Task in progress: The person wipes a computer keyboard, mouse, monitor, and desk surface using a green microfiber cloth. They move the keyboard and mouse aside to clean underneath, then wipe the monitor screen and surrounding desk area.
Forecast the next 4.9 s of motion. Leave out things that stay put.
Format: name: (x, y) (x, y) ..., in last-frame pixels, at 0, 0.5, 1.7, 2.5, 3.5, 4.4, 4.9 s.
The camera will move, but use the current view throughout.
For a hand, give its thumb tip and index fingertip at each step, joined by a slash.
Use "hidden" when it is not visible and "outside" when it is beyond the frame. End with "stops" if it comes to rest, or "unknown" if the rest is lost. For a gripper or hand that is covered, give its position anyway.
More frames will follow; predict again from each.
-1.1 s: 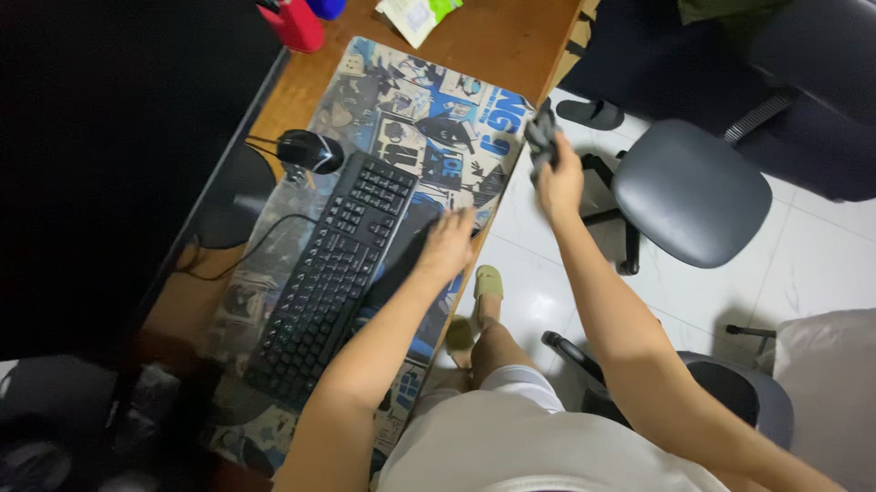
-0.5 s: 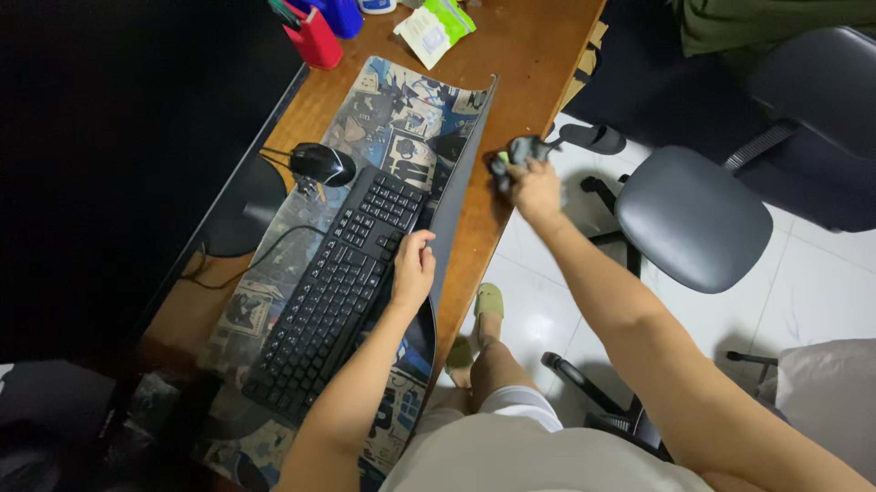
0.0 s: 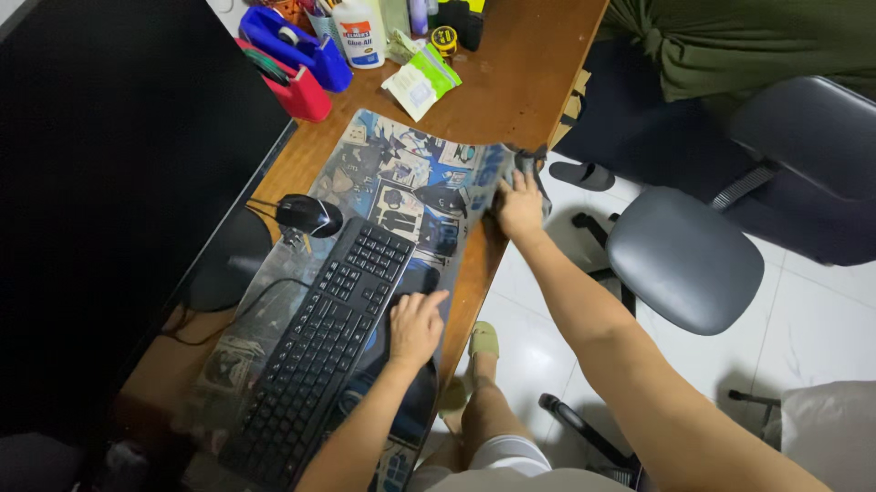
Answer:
grey-green cleaning cloth: (526, 171) (538, 175) (448, 230) (492, 253) (464, 291) (296, 381) (272, 379)
printed desk mat: (359, 312) (383, 318) stops
black computer keyboard: (319, 355) (319, 355) (319, 355) (319, 355) (338, 351) (358, 324) (352, 325)
left hand: (436, 313)/(443, 292) (456, 342)/(457, 308) (437, 350)/(444, 319) (435, 349)/(432, 318) (355, 415)/(299, 346) (293, 383)/(280, 368) (271, 391)/(255, 375)
right hand: (502, 207)/(499, 187) (546, 201)/(535, 190) (451, 265)/(446, 237) (483, 288)/(481, 266) (449, 315)/(442, 303) (328, 403)/(311, 397) (314, 390)/(291, 387)

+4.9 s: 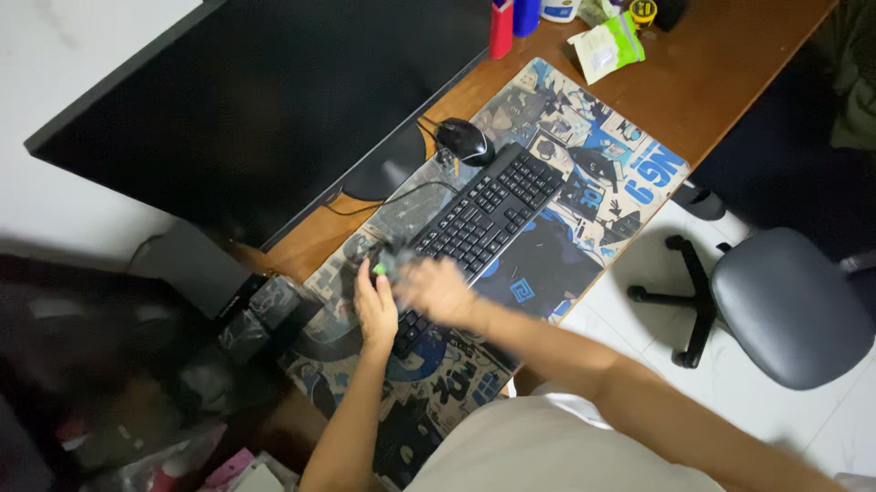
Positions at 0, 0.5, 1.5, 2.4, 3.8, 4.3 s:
grey-green cleaning cloth: (391, 262) (451, 209) (587, 147) (449, 100) (468, 110) (546, 131)
left hand: (384, 274)/(370, 257) (457, 299)/(409, 239) (459, 173)/(448, 154) (458, 146)/(443, 124) stops
right hand: (425, 284)/(407, 275) (467, 233)/(464, 216) (574, 169)/(579, 153) (440, 103)/(451, 80) (483, 126)/(464, 106) (547, 160)/(555, 125)

